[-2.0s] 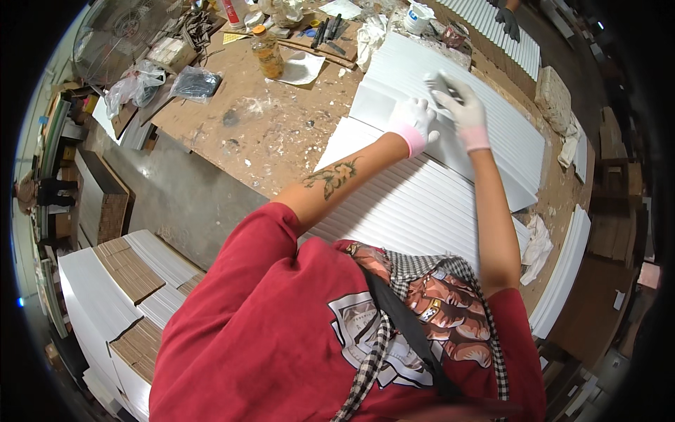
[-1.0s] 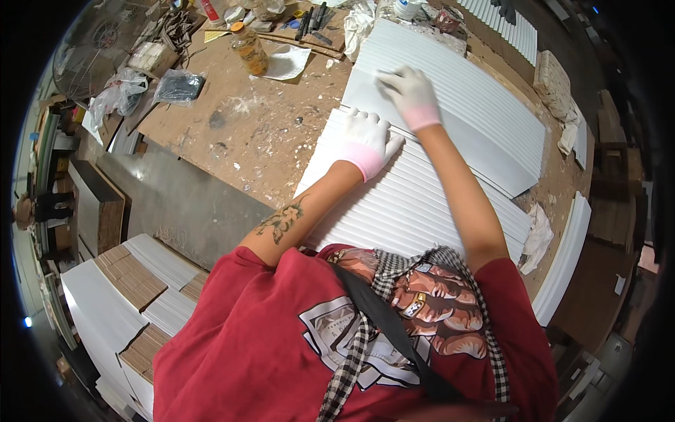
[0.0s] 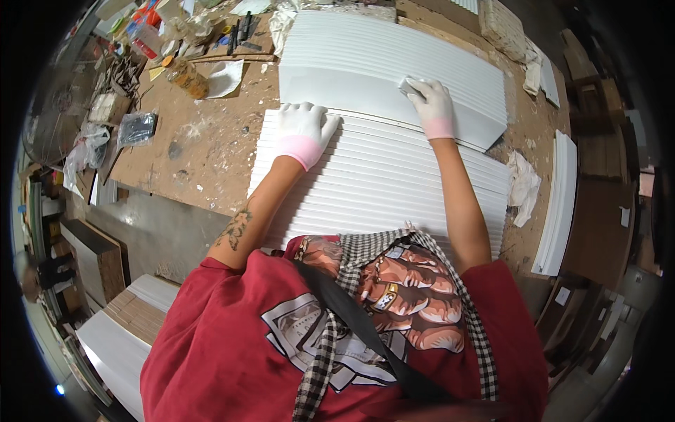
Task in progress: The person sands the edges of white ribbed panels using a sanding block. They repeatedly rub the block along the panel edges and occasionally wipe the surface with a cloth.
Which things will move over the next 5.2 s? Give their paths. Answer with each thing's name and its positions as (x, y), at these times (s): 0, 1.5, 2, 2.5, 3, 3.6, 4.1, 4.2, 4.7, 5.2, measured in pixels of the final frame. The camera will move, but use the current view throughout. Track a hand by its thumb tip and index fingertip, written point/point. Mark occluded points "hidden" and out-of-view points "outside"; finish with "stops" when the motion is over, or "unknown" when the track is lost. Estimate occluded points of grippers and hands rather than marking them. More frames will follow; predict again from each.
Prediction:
small grey and white sanding block: (408, 87) (504, 124) (474, 109) (415, 89) (413, 86) (396, 85) (510, 128) (506, 131) (486, 128) (420, 75)
left hand: (337, 118)/(323, 115) (332, 117)/(321, 114) (332, 117)/(321, 114) (333, 117)/(321, 113) (332, 117)/(321, 114) (331, 116)/(321, 112) (336, 101)/(326, 84) (341, 95)/(333, 71) (350, 92)/(347, 73) (309, 92)/(295, 88)
right hand: (415, 98)/(414, 84) (501, 125)/(511, 124) (469, 107)/(482, 107) (411, 92)/(421, 85) (410, 93)/(417, 82) (395, 94)/(401, 81) (506, 126)/(514, 125) (506, 126)/(514, 129) (485, 130)/(494, 127) (416, 83)/(426, 71)

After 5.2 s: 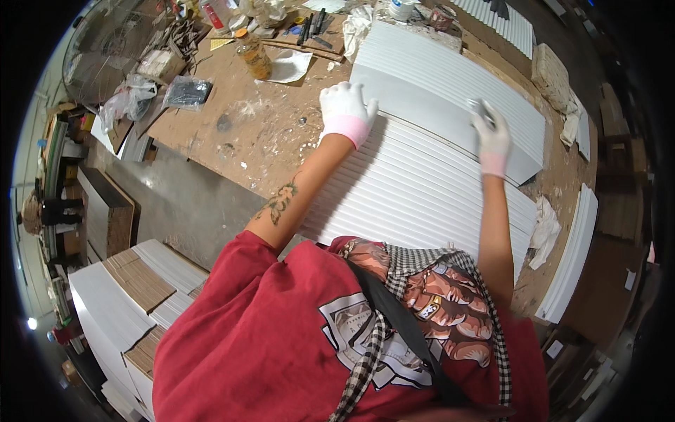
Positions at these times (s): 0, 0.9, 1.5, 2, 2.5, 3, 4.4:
small grey and white sanding block: (478, 109) (398, 61) (395, 66) stops
narrow putty spatula with white paste: hidden outside outside (409, 51) outside outside (451, 12)
left hand: (376, 100)/(362, 93) (403, 76)/(383, 65) (403, 79)/(379, 66) (401, 78)/(381, 68) (402, 80)/(383, 64) stops
right hand: (474, 116)/(484, 106) (417, 8)/(424, 2) outside (421, 37)/(418, 46) outside outside (467, 17)/(466, 18)

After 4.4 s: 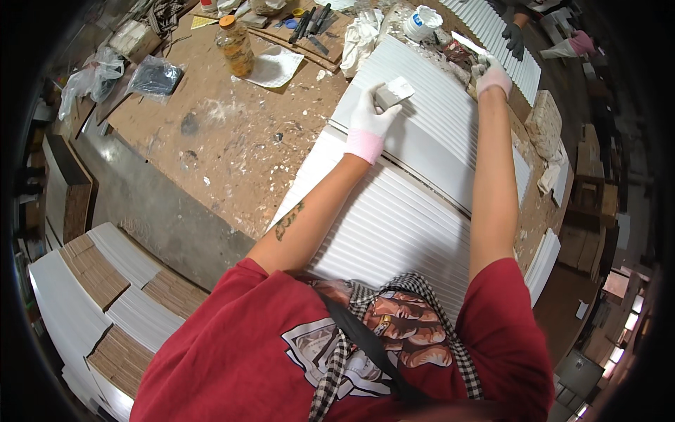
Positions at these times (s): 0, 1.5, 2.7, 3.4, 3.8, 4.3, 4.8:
small grey and white sanding block: (393, 93) (393, 97) (400, 97) (396, 94) (393, 94) (393, 93) (271, 58)
narrow putty spatula with white paste: (469, 44) (411, 95) (438, 91) (452, 34) (435, 20) (431, 15) hidden
left hand: (402, 109)/(383, 86) (397, 111)/(384, 91) (406, 116)/(388, 92) (400, 110)/(386, 84) (392, 107)/(381, 82) (370, 83)/(379, 82) (275, 68)/(275, 56)
right hand: (484, 53)/(483, 54) (424, 104)/(420, 104) (441, 116)/(441, 108) (463, 48)/(457, 47) (449, 22)/(444, 23) (449, 75)/(447, 72) (429, 167)/(435, 152)

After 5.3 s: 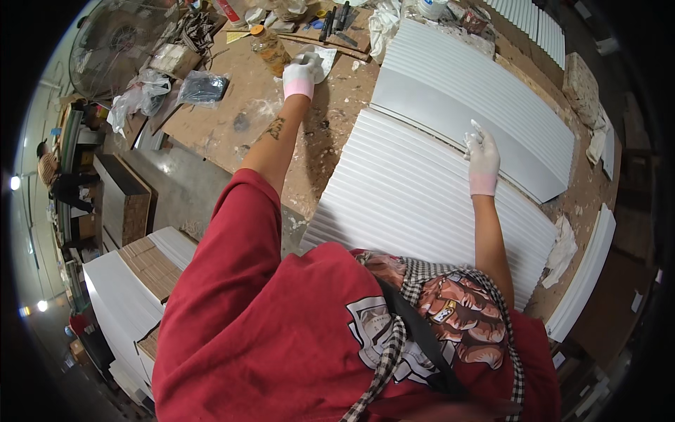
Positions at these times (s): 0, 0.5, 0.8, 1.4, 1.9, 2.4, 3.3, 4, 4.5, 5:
small grey and white sanding block: (307, 56) (303, 50) (387, 100) (420, 58) (391, 52) (407, 59) (453, 94) (522, 141) (554, 174) (542, 163)
left hand: (313, 70)/(313, 64) (310, 55)/(309, 49) (364, 98)/(387, 100) (386, 163)/(374, 136) (388, 171)/(375, 139) (387, 170)/(374, 138) (384, 169)/(372, 138) (377, 167)/(368, 137) (373, 167)/(366, 138) (372, 166)/(366, 138)
right hand: (468, 136)/(472, 123) (469, 132)/(472, 120) (434, 123)/(426, 109) (418, 70)/(423, 55) (393, 62)/(391, 47) (401, 66)/(418, 53) (442, 96)/(460, 93) (511, 134)/(523, 140) (550, 169)/(558, 176) (540, 162)/(552, 169)

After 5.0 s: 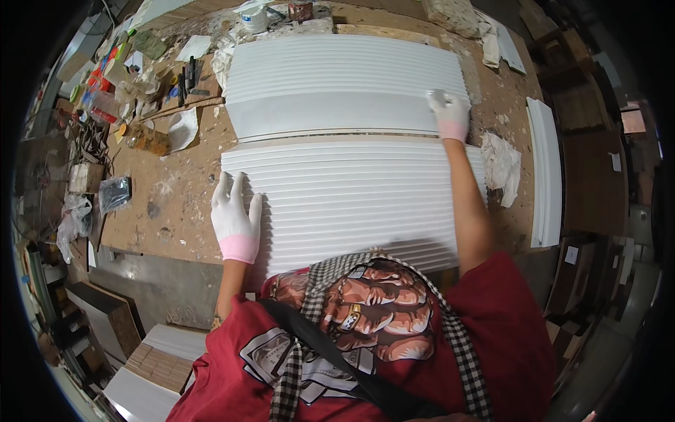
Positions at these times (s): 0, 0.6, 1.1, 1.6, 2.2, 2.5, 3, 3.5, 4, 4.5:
small grey and white sanding block: (436, 98) (485, 109) (330, 150) (226, 158) (230, 160) (235, 159) (235, 160) (231, 160) (233, 160) (360, 127)
crumpled white wiping cloth: (502, 167) (502, 167) (502, 167) (501, 159) (412, 59) (365, 89) (306, 92) (460, 103) (481, 140) (482, 146)
left hand: (256, 196)/(239, 175) (251, 193)/(235, 172) (344, 174)/(320, 139) (235, 171)/(217, 152) (239, 172)/(217, 155) (241, 172)/(222, 153) (241, 173)/(222, 153) (238, 173)/(218, 154) (240, 172)/(220, 152) (366, 152)/(342, 119)
right hand: (432, 99)/(449, 97) (476, 102)/(481, 106) (339, 153)/(338, 138) (504, 160)/(514, 160) (347, 73)/(345, 71) (285, 94)/(287, 84) (228, 101)/(226, 96) (420, 93)/(422, 84) (481, 134)/(484, 131) (370, 132)/(364, 130)

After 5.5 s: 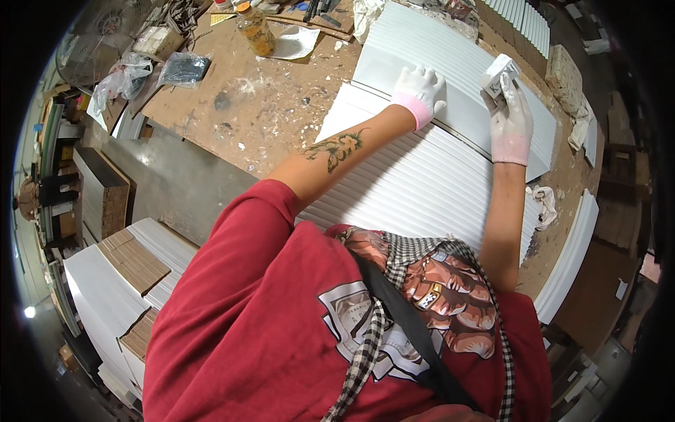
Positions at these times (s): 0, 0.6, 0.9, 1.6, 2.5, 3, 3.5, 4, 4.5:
small grey and white sanding block: (499, 76) (491, 84) (419, 53) (378, 42) (500, 116) (525, 144) (546, 168) (550, 175) (500, 123)
left hand: (441, 102)/(438, 80) (442, 102)/(436, 87) (393, 85)/(375, 75) (378, 85)/(362, 87) (373, 85)/(357, 86) (368, 83)/(355, 83) (367, 83)/(354, 82) (368, 84)/(354, 84) (376, 86)/(365, 76)
right hand: (508, 84)/(499, 76) (500, 86)/(491, 79) (412, 54)/(432, 55) (371, 48)/(391, 40) (487, 110)/(502, 115) (520, 144)/(531, 148) (545, 167)/(550, 172) (547, 167)/(553, 176) (497, 128)/(507, 126)

